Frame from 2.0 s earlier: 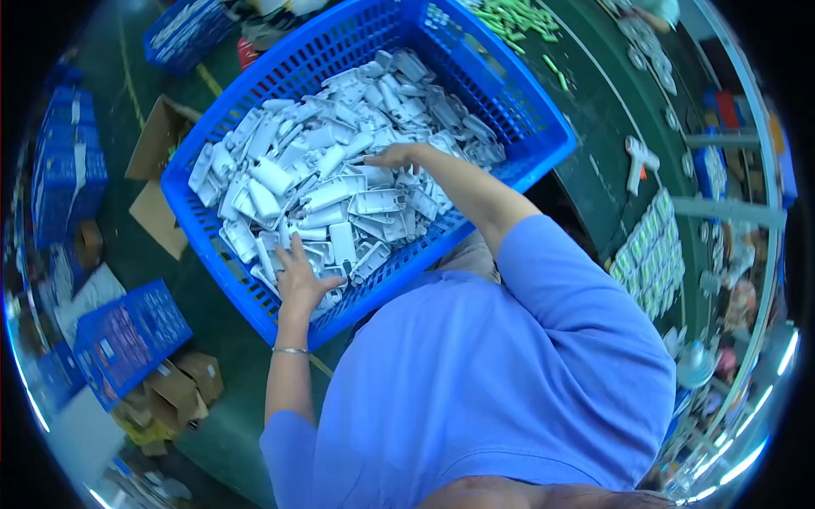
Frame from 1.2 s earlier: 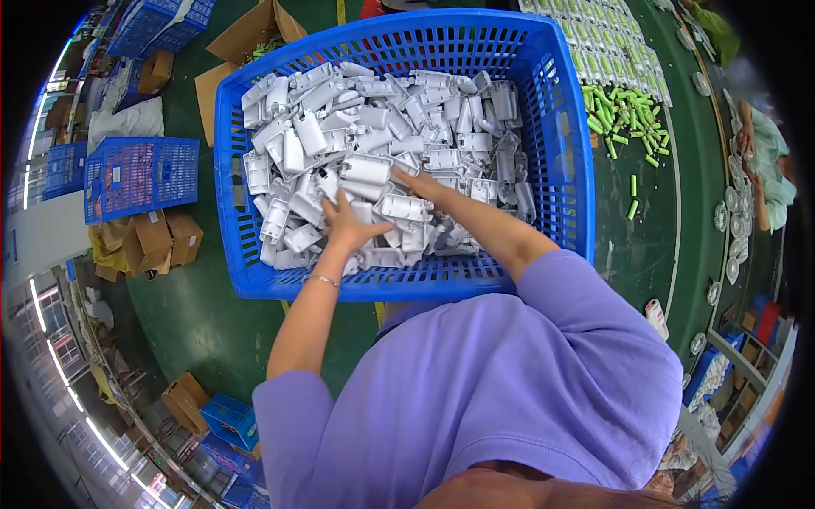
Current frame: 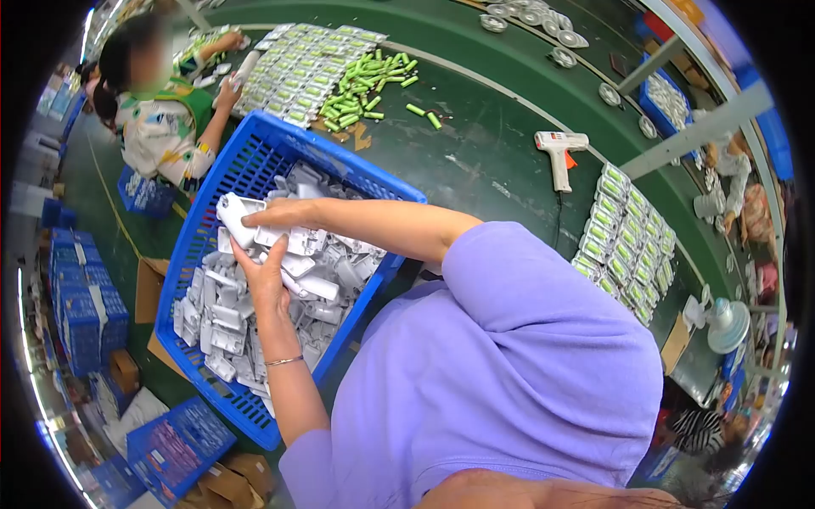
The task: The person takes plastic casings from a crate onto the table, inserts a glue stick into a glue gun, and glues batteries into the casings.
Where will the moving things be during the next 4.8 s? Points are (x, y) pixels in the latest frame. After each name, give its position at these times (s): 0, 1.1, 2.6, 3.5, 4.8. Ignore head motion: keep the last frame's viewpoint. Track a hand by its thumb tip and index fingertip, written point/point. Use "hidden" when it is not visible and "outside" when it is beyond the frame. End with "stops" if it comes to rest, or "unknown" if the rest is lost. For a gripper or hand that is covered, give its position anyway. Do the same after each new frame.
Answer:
bunch of white plastic casings: (255, 224) (468, 110) (415, 102) stops
bunch of white plastic casings: hidden hidden (254, 290) (257, 296) (463, 94)
left hand: (287, 240)/(240, 231) (481, 115)/(461, 90) (237, 315)/(205, 308) (253, 291)/(216, 293) (484, 123)/(488, 84)
right hand: (243, 224)/(260, 235) (475, 95)/(464, 105) (249, 252)/(263, 256) (241, 273)/(245, 276) (481, 90)/(469, 90)

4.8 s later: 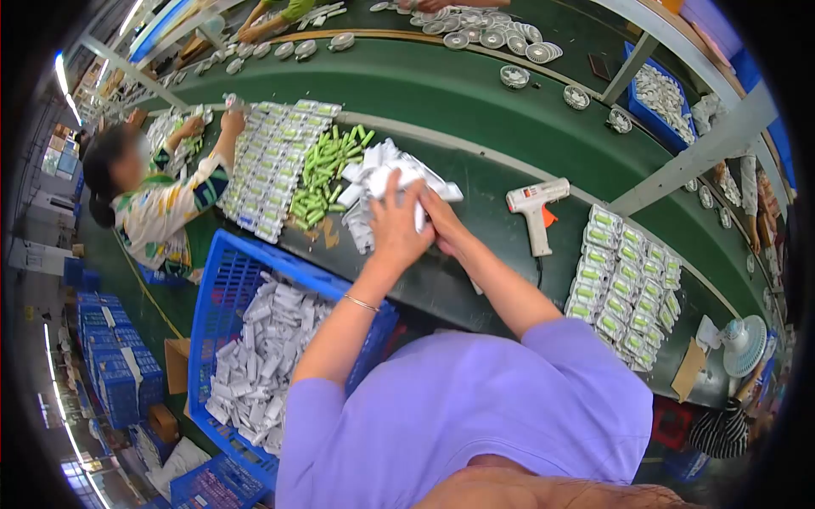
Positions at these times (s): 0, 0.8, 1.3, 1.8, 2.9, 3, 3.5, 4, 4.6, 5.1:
white glue gun with orange trigger: (535, 206) (535, 206) (535, 206) (535, 206) (535, 206) (535, 206) (535, 200) (590, 225) (633, 345) (591, 313)
bunch of white plastic casings: (407, 186) (437, 207) (441, 214) stops
white plastic casing: hidden (474, 263) (474, 263) (474, 263) (474, 263) (474, 263) (480, 271) (499, 302) (523, 313) (523, 313)
white plastic casing: hidden (437, 267) (437, 267) (437, 267) (437, 267) (437, 267) (443, 262) (483, 266) (522, 265) (514, 255)
left hand: (426, 226)/(421, 182) (418, 211)/(408, 174) (497, 309)/(518, 281) (517, 296)/(530, 277) (524, 295)/(531, 283) (515, 293)/(517, 283) (480, 281)/(468, 271) (487, 296)/(496, 286) (524, 298)/(519, 287) (515, 282)/(520, 274)
right hand: (418, 188)/(412, 181) (454, 215)/(470, 207) (537, 354)/(531, 368) (494, 425)/(481, 438) (523, 401)/(522, 405) (532, 383)/(528, 384) (523, 232)/(546, 215) (575, 271)/(595, 247) (611, 359)/(618, 331) (573, 340)/(584, 322)

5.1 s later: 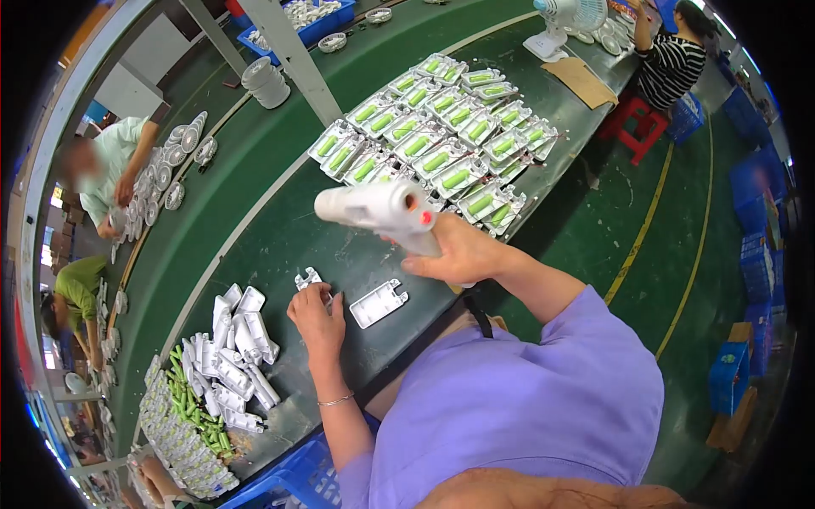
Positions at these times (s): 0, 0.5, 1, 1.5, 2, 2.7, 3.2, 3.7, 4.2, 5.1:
white glue gun with orange trigger: (392, 214) (348, 271) (405, 211) (430, 195) (460, 173) (440, 159) (439, 151) (452, 145) (464, 146) (448, 148)
white plastic casing: (309, 282) (330, 285) (353, 288) (359, 293) stops
white plastic casing: hidden hidden hidden hidden (318, 257) (326, 248) (320, 259) (337, 275) (348, 276) (348, 276)
white plastic casing: hidden hidden hidden hidden (302, 269) (302, 246) (289, 258) (318, 257) (329, 258) (329, 258)
white plastic casing: hidden hidden hidden (294, 263) (340, 221) (340, 221) (340, 221) (340, 221) (325, 225) (318, 237)
white plastic casing: hidden hidden hidden (263, 266) (286, 209) (286, 209) (286, 209) (286, 209) (286, 209) (310, 215)
left hand: (337, 296)/(326, 289) (346, 300)/(340, 290) (347, 300)/(333, 290) (305, 270)/(271, 275) (286, 297)/(282, 279) (318, 240)/(284, 245) (286, 264)/(277, 263) (319, 276)/(318, 266) (310, 247)/(318, 242) (290, 232)/(285, 221)
right hand: (405, 266)/(391, 234) (393, 303)/(371, 276) (417, 271)/(387, 239) (447, 245)/(411, 222) (474, 220)/(441, 196) (457, 212)/(423, 186) (456, 200)/(425, 178) (468, 194)/(438, 172) (477, 191)/(447, 171) (466, 197)/(438, 174)

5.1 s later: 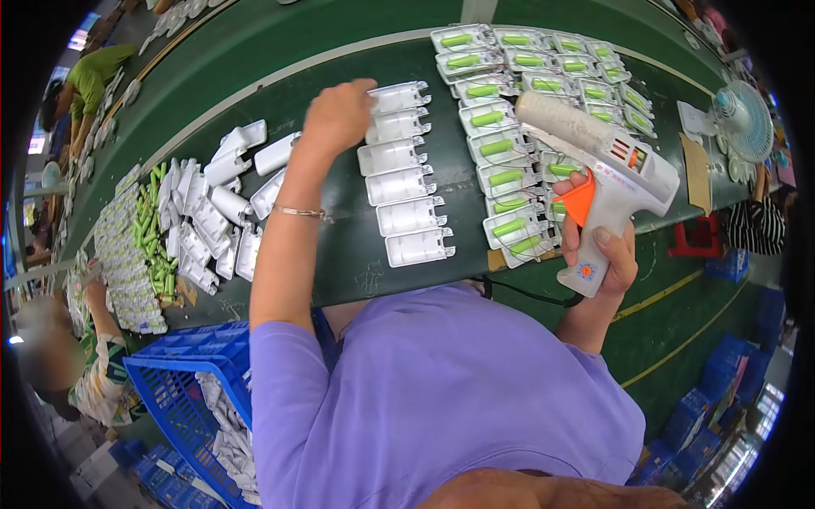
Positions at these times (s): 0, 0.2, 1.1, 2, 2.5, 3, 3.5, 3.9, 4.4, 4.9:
white glue gun with orange trigger: (611, 163) (615, 169) (595, 166) (609, 152) (584, 160) (516, 142) (541, 148) (572, 161) (575, 157) (592, 162)
white plastic casing: (267, 196) (267, 196) (337, 195) (392, 76) stops
white plastic casing: (276, 154) (286, 150) (305, 165) (383, 58) stops
handful of green batteries: hidden hidden hidden hidden hidden (145, 222) (151, 251) (134, 256) (160, 170) (259, 192)
left hand: (365, 102)/(364, 86) (285, 155)/(286, 124) (316, 184)/(307, 166) (356, 52)/(344, 40) (205, 68)/(188, 67) (162, 226)/(138, 226) (134, 241)/(137, 245) (112, 255)/(120, 257) (129, 174)/(132, 171) (209, 215)/(189, 195)
right hand: (605, 232)/(580, 172) (608, 234)/(582, 175) (591, 233)/(564, 173) (605, 214)/(576, 166) (582, 231)/(552, 167) (519, 219)/(496, 156) (544, 220)/(519, 162) (575, 225)/(542, 169) (581, 223)/(545, 169) (595, 225)/(564, 172)

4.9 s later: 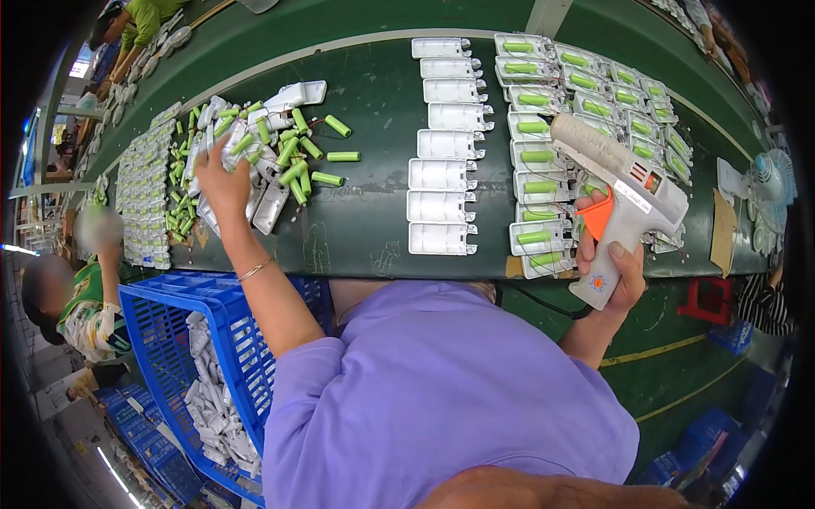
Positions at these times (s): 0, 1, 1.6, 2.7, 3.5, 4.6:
white glue gun with orange trigger: (629, 185) (508, 250) (499, 262) (543, 264) (526, 239) (519, 224)
green battery with wire: hidden (296, 127) (326, 175) (432, 239) stops
green battery with wire: (343, 157) (343, 157) (343, 157) (343, 157) (344, 174) (394, 190)
left hand: (241, 160)/(226, 136) (291, 121)/(287, 106) (333, 186)/(327, 167) (429, 244)/(430, 233) (376, 189)/(357, 185) (395, 198)/(393, 184)
right hand: (622, 245)/(599, 191) (502, 321)/(491, 256) (484, 321)/(486, 278) (532, 329)/(522, 276) (525, 308)/(509, 255) (514, 288)/(505, 249)

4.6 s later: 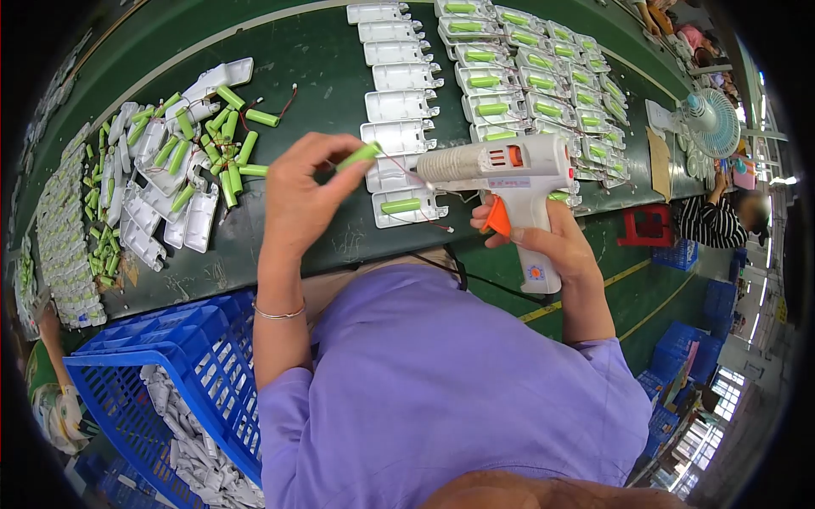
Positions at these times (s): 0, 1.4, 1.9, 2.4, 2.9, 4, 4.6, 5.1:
white glue gun with orange trigger: (509, 171) (497, 132) (503, 133) (549, 127) (544, 124) (500, 93) (553, 96) (541, 88)
green battery with wire: (358, 157) (393, 171) stops
green battery with wire: (262, 118) (270, 111) (306, 105) (394, 135) stops
green battery with wire: hidden hidden hidden (247, 154) hidden (263, 76) (409, 101) (398, 100)
left hand: (366, 164)/(360, 149) (283, 114)/(283, 108) (305, 117)/(300, 105) (394, 142)/(389, 131) (313, 116)/(307, 108) (271, 87)/(263, 71) (399, 109)/(397, 99) (259, 166)/(252, 175)
right hand: (522, 235)/(493, 200) (507, 193)/(476, 164) (504, 197)/(482, 174) (557, 184)/(522, 150) (558, 183)/(516, 151) (502, 153)/(483, 142) (564, 147)/(527, 118) (556, 144)/(514, 114)

